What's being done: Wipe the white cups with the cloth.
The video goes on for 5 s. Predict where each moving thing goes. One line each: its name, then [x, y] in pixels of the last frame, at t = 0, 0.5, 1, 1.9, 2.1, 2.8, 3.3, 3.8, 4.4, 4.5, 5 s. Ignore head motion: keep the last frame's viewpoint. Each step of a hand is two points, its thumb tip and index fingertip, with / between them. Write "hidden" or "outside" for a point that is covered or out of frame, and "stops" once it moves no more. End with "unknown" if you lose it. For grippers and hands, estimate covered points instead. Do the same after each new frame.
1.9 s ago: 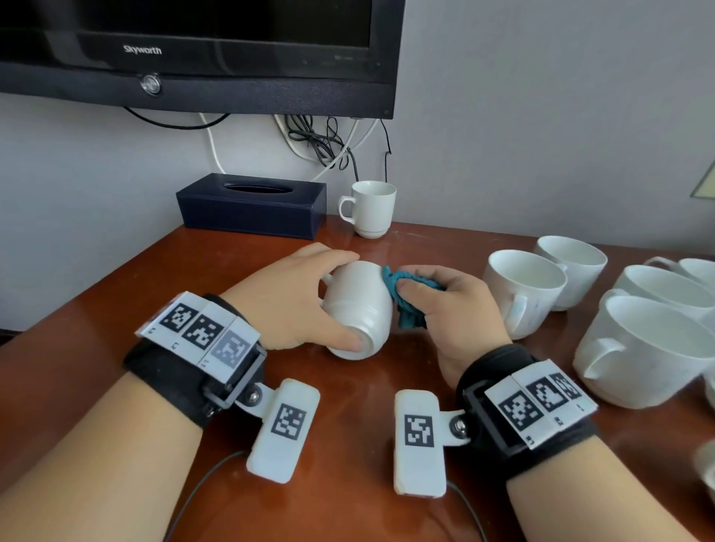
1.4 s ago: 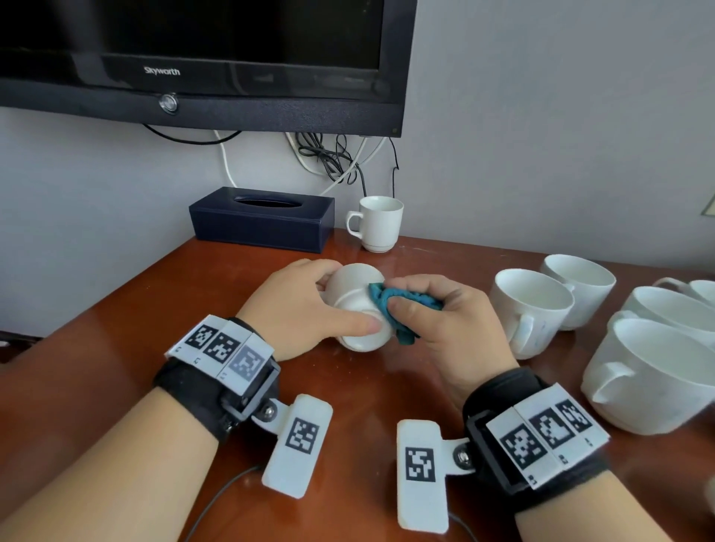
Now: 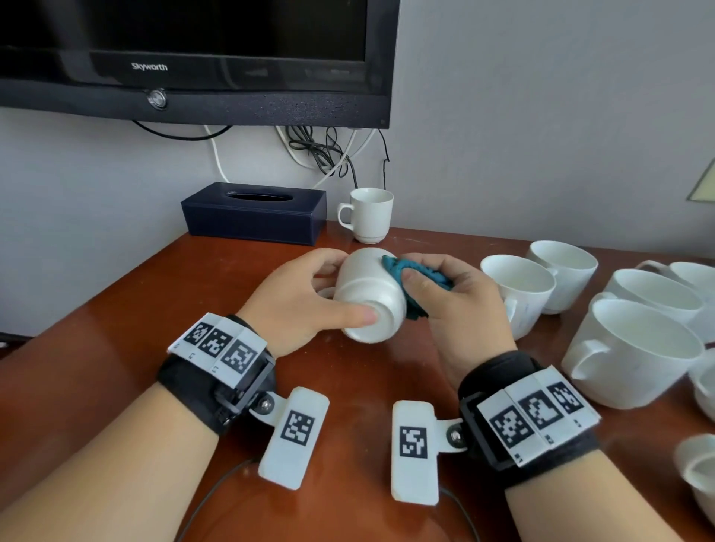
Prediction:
white cup: [370, 294] [369, 298] [351, 275] [363, 272] [358, 269] [374, 276] [365, 273] [368, 274] [353, 254] [353, 256] [347, 261]
teal cloth: [414, 282] [416, 283] [398, 287] [418, 287] [408, 287] [428, 285] [412, 286] [415, 283] [412, 282] [405, 286] [384, 279]
left hand: [378, 318]/[361, 259] [375, 326]/[363, 261] [366, 286]/[347, 241] [338, 252]/[357, 256] [344, 256]/[358, 265] [356, 262]/[371, 268] [360, 266]/[360, 272] [361, 271]/[364, 269] [330, 250]/[350, 248] [339, 253]/[352, 251] [349, 259]/[359, 265]
right hand: [405, 272]/[401, 265] [408, 270]/[405, 265] [391, 275]/[387, 268] [414, 272]/[410, 266] [401, 271]/[398, 266] [426, 264]/[425, 259] [417, 269]/[407, 260] [422, 273]/[411, 251] [419, 267]/[416, 261] [410, 269]/[402, 259] [386, 276]/[382, 255]

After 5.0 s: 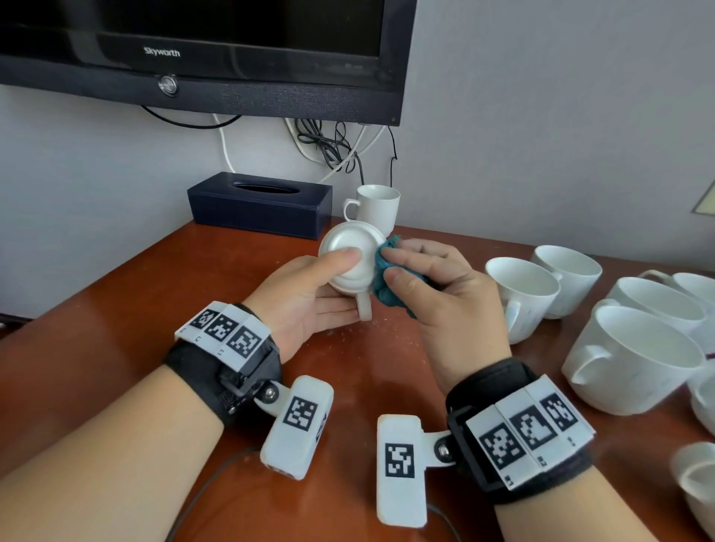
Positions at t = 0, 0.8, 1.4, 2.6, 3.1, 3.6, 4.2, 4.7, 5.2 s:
white cup: [353, 256] [357, 254] [365, 255] [376, 279] [351, 247] [381, 272] [347, 240] [362, 249] [364, 251]
teal cloth: [391, 275] [400, 280] [412, 290] [428, 282] [390, 289] [429, 281] [389, 286] [399, 302] [411, 296]
left hand: [356, 254]/[364, 260] [361, 255]/[371, 255] [373, 262]/[375, 254] [382, 287]/[381, 269] [361, 263]/[340, 243] [374, 309]/[370, 253] [366, 268]/[327, 232] [371, 288]/[348, 243] [372, 297]/[345, 213]
right hand: [393, 272]/[389, 251] [405, 267]/[402, 249] [417, 274]/[413, 259] [432, 264]/[422, 254] [398, 283]/[384, 260] [424, 300]/[419, 256] [393, 304]/[375, 256] [402, 303]/[393, 283] [411, 299]/[406, 279]

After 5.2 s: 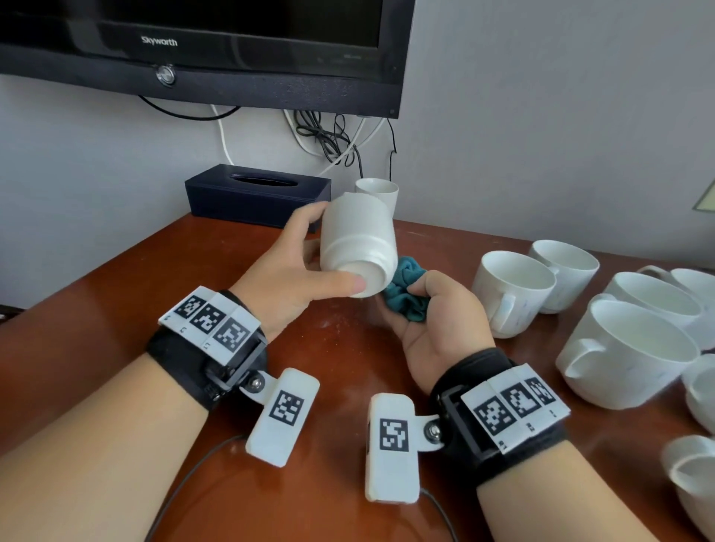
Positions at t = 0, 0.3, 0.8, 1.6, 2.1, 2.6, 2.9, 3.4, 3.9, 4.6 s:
white cup: [359, 242] [358, 252] [353, 262] [336, 254] [361, 264] [363, 257] [361, 263] [357, 266] [362, 268] [368, 285]
teal cloth: [407, 289] [416, 289] [419, 267] [382, 272] [408, 270] [406, 281] [417, 278] [407, 284] [409, 302] [415, 336]
left hand: [365, 289]/[340, 205] [365, 299]/[346, 227] [368, 312]/[345, 224] [360, 289]/[322, 235] [362, 300]/[355, 241] [361, 287]/[363, 239] [346, 250]/[366, 265] [341, 248]/[360, 271] [371, 288]/[357, 234] [351, 328]/[372, 228]
right hand: [406, 292]/[402, 272] [418, 289]/[419, 269] [426, 286]/[415, 240] [386, 301]/[367, 242] [405, 301]/[381, 260] [425, 238]/[386, 254] [427, 249]/[402, 250] [414, 266]/[393, 244] [420, 283]/[408, 256] [403, 268]/[402, 275]

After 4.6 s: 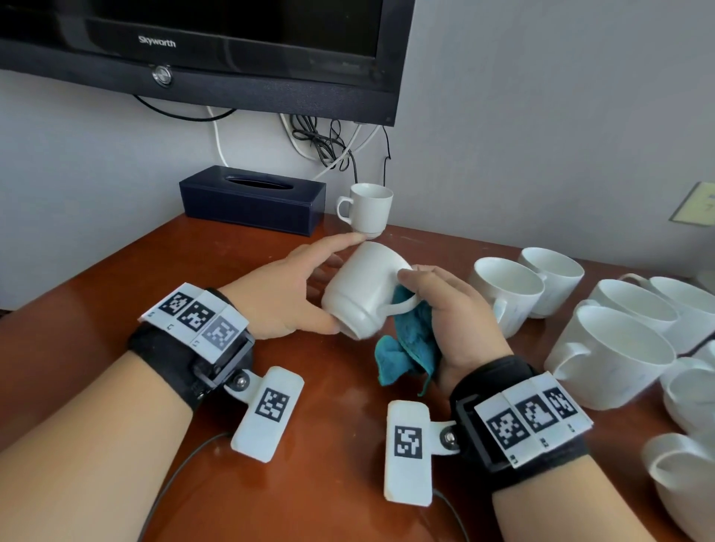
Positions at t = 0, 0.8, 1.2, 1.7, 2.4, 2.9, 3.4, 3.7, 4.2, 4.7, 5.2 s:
white cup: [366, 288] [379, 266] [374, 273] [363, 272] [366, 272] [376, 229] [367, 222] stops
teal cloth: [411, 339] [389, 327] [418, 325] [410, 335] [403, 340] [401, 277] [381, 265] [379, 272] [382, 273] [473, 229] [663, 224]
left hand: [348, 331]/[370, 233] [370, 290]/[374, 286] [349, 257]/[346, 285] [332, 252]/[335, 268] [322, 264]/[332, 256] [340, 226]/[345, 224] [333, 214]/[339, 210] [333, 212]/[338, 209] [330, 206]/[339, 194] [476, 249]/[493, 186] [622, 201]/[624, 192]
right hand: [400, 273]/[399, 279] [381, 290]/[378, 254] [415, 286]/[406, 269] [407, 295]/[398, 268] [398, 301]/[384, 263] [397, 245]/[380, 226] [376, 230]/[365, 219] [373, 236]/[366, 219] [384, 233]/[384, 237] [491, 191]/[472, 185] outside/[661, 169]

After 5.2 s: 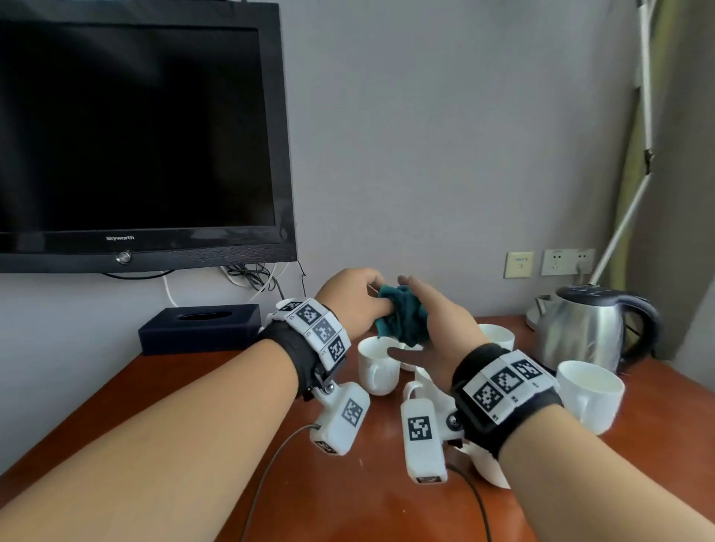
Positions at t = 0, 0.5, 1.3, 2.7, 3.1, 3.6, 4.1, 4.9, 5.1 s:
teal cloth: [402, 314] [434, 328] [417, 347] [347, 362] [347, 359] [347, 358] [351, 364] [345, 361] [349, 358]
white cup: [380, 364] [380, 364] [379, 364] [306, 390] [304, 390] [306, 390] [303, 389] [306, 385] [307, 385]
left hand: [389, 305]/[388, 301] [365, 335]/[369, 341] [368, 377]/[360, 383] [284, 360]/[286, 377] [285, 359]/[287, 374] [287, 357]/[288, 349] [290, 357]/[294, 351] [314, 411]/[292, 345] [317, 413]/[297, 348]
right hand: [402, 284]/[393, 291] [433, 317]/[432, 304] [417, 333]/[412, 317] [334, 351]/[344, 341] [350, 358]/[349, 341] [346, 352]/[343, 333] [348, 356]/[345, 340] [348, 364]/[337, 344] [357, 362]/[342, 331]

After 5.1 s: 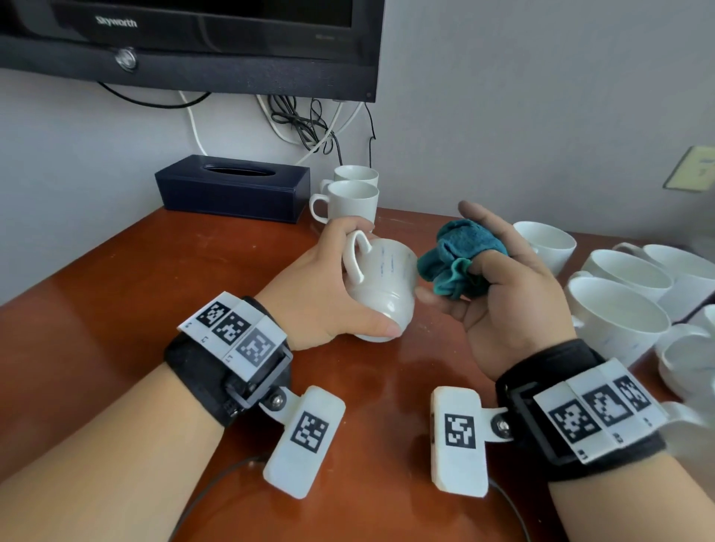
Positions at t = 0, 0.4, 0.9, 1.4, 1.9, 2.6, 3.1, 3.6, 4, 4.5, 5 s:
teal cloth: [458, 258] [465, 269] [463, 275] [450, 263] [430, 278] [439, 269] [412, 287] [422, 278] [412, 287] [434, 269] [407, 293]
white cup: [382, 287] [377, 289] [376, 293] [386, 301] [391, 306] [396, 307] [375, 292] [391, 308] [381, 300] [402, 315] [376, 298]
left hand: [395, 331]/[371, 228] [398, 323]/[367, 236] [399, 326]/[370, 244] [406, 339]/[386, 245] [415, 353]/[401, 249] [417, 355]/[405, 236] [411, 328]/[378, 226] [429, 342]/[394, 237] [422, 331]/[386, 238] [430, 358]/[408, 248] [412, 318]/[373, 237]
right hand: [468, 267]/[457, 212] [477, 265]/[463, 229] [467, 254]/[441, 240] [436, 258]/[453, 239] [411, 276]/[406, 256] [419, 261]/[418, 240] [392, 286]/[386, 265] [408, 271]/[396, 255] [399, 268]/[387, 261] [426, 254]/[414, 245] [392, 286]/[384, 272]

